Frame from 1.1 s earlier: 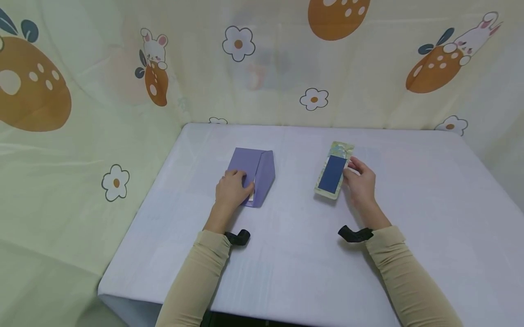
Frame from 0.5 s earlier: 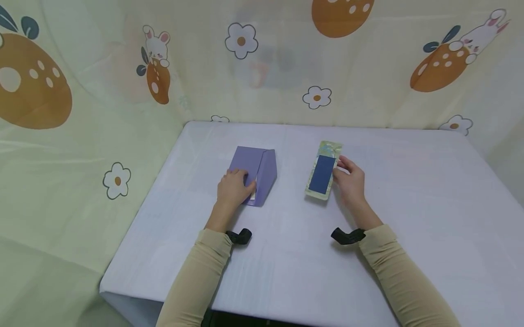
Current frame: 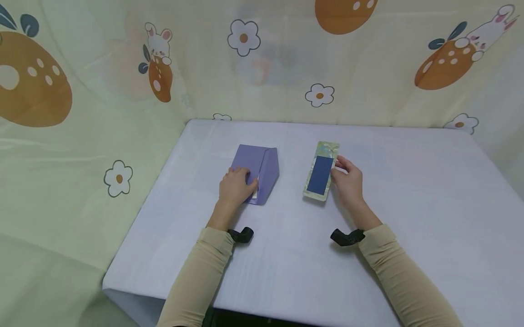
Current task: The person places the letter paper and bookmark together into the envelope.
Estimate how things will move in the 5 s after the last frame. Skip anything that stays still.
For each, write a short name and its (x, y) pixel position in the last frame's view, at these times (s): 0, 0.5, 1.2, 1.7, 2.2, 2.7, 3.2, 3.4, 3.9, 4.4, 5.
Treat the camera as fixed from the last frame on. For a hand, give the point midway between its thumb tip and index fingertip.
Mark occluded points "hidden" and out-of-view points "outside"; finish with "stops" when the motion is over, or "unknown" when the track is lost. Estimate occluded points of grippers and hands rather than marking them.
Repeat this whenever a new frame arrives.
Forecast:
green and blue packaged bookmark: (322, 171) (311, 174) (300, 174) (294, 174) (287, 176) (283, 177) (287, 166) (290, 164) (286, 166) (271, 176) (266, 180)
right hand: (341, 163) (332, 165) (319, 164) (312, 165) (306, 166) (299, 165) (305, 156) (309, 154) (305, 156) (287, 167) (278, 173)

